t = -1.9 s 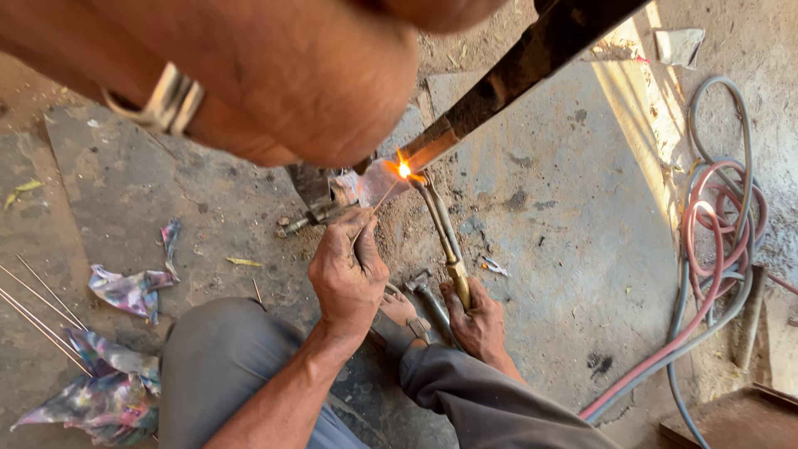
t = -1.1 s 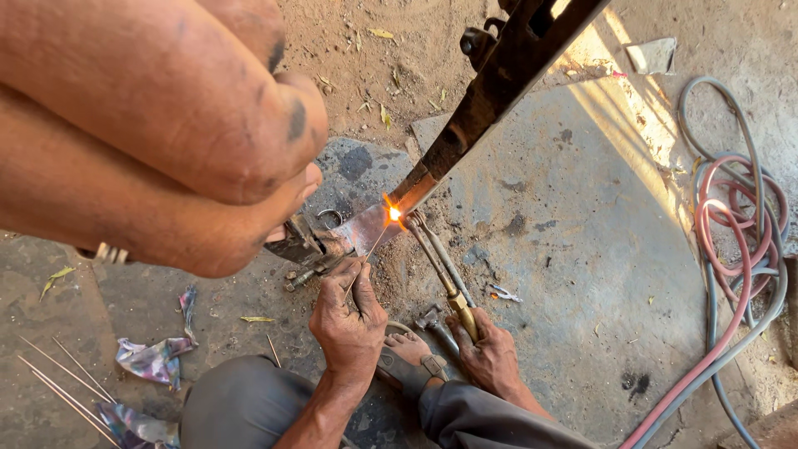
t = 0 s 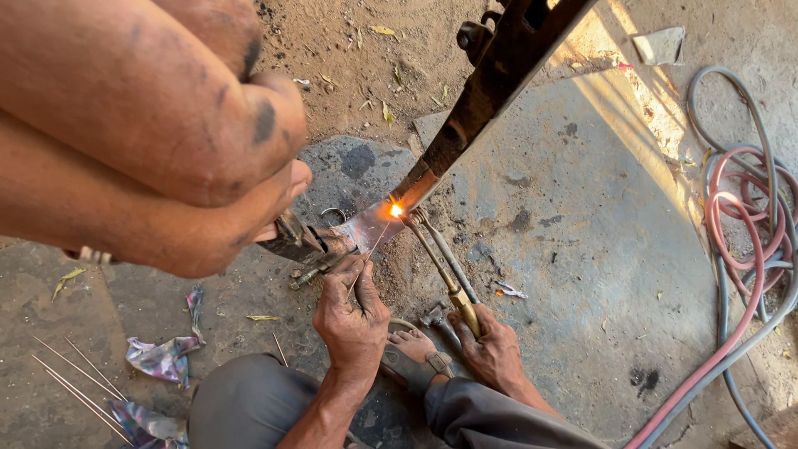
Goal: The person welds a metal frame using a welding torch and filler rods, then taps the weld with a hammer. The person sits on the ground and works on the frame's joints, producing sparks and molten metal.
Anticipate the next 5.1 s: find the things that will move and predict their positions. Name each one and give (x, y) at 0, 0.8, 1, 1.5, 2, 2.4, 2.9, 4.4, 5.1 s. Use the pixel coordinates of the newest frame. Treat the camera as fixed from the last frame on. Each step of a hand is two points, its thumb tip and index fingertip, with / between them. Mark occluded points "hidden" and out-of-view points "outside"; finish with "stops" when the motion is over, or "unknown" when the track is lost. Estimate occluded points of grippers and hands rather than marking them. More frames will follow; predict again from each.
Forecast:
brass gas welding torch: (459, 297) (458, 291) (458, 290) (458, 290) (461, 292) (459, 291) (461, 290) (468, 284) (468, 280)
right hand: (457, 320)/(459, 314) (457, 315)/(456, 310) (458, 315)/(457, 309) (457, 315)/(456, 311) (459, 317)/(459, 312) (458, 315)/(457, 311) (457, 314)/(461, 314) (462, 304)/(470, 308) (461, 301)/(470, 309)

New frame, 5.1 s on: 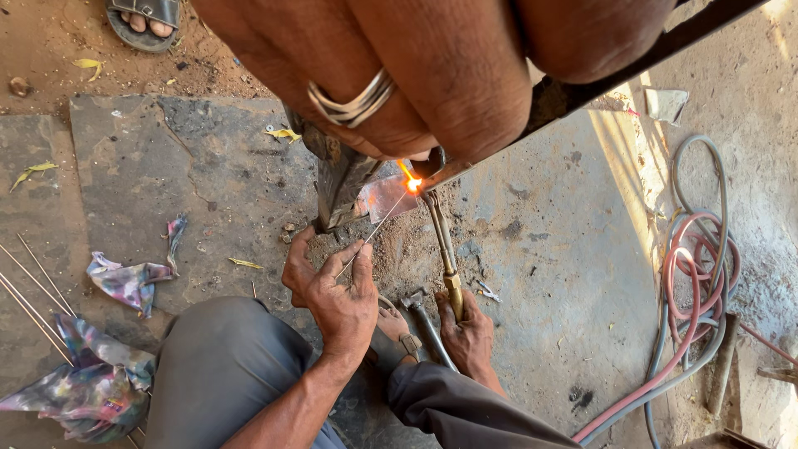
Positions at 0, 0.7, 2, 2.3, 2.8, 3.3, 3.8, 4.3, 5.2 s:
brass gas welding torch: (451, 279) (452, 281) (454, 281) (456, 281) (454, 280) (454, 279) (466, 279) (517, 242) (509, 228)
thin metal filler rod: (375, 228) (375, 228) (376, 227) (378, 226) (375, 227) (376, 226) (376, 225) (392, 217) (397, 216)
left hand: (375, 255)/(365, 250) (372, 249)/(360, 249) (375, 248)/(364, 247) (376, 248)/(365, 246) (375, 248)/(365, 244) (376, 247)/(365, 243) (375, 247)/(363, 244) (383, 237)/(386, 240) (384, 234)/(380, 235)
right hand: (441, 298)/(446, 307) (441, 299)/(447, 306) (441, 298)/(447, 304) (443, 297)/(447, 302) (443, 297)/(448, 302) (443, 295)/(450, 302) (457, 302)/(459, 301) (521, 282)/(538, 283) (513, 265)/(533, 271)

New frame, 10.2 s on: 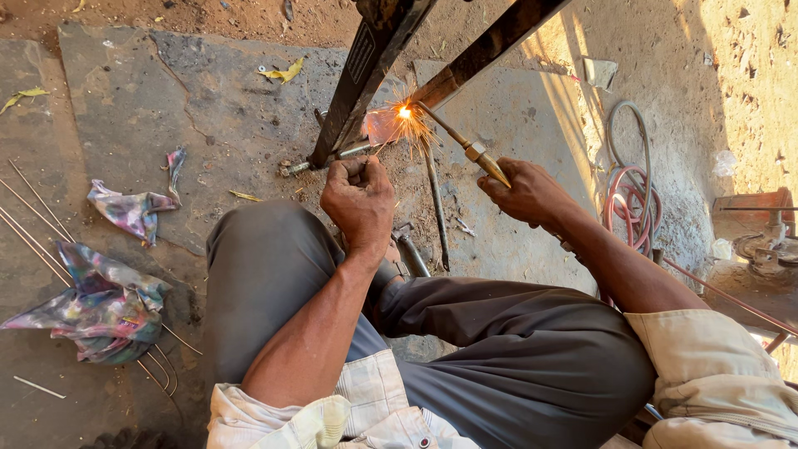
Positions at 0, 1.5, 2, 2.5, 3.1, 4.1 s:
brass gas welding torch: (475, 151) (475, 156) (473, 155) (472, 158) (448, 213) (410, 239)
thin metal filler rod: (387, 141) (385, 140) (384, 140) (385, 140) (406, 165) (411, 159)
left hand: (374, 158)/(370, 169) (374, 158)/(370, 170) (375, 161)/(371, 170) (376, 163)/(373, 168) (384, 177)/(384, 168) (394, 189)/(403, 178)
right hand: (481, 181)/(489, 187) (481, 184)/(493, 193) (480, 184)/(491, 190) (478, 187)/(490, 193) (446, 237)/(444, 248) (416, 261)/(401, 257)

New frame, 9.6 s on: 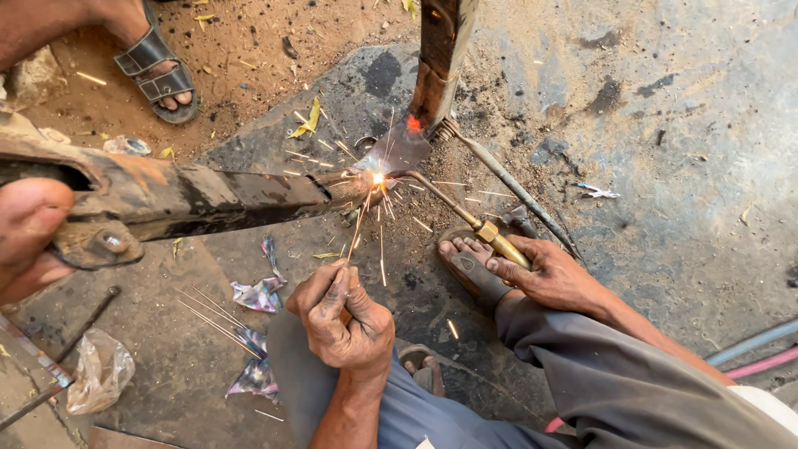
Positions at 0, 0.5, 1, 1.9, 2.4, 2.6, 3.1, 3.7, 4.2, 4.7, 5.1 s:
brass gas welding torch: (487, 232) (489, 231) (489, 229) (490, 230) (489, 230) (489, 231) (530, 224) (488, 237) stops
left hand: (352, 270)/(345, 276) (358, 271)/(351, 275) (358, 270)/(353, 276) (368, 275)/(362, 279) (418, 274)/(427, 251) (422, 282)/(433, 256) (407, 276)/(414, 252) (361, 268)/(351, 265) (359, 267)/(348, 265) (362, 261)/(355, 257) (362, 264)/(354, 261)
right hand: (491, 267)/(487, 252) (492, 265)/(487, 253) (493, 263)/(491, 255) (491, 263)/(488, 250) (491, 263)/(487, 253) (492, 264)/(489, 254) (525, 259)/(524, 263) (490, 269)/(476, 251) (487, 264)/(475, 246) (495, 283)/(490, 271) (491, 280)/(492, 277)

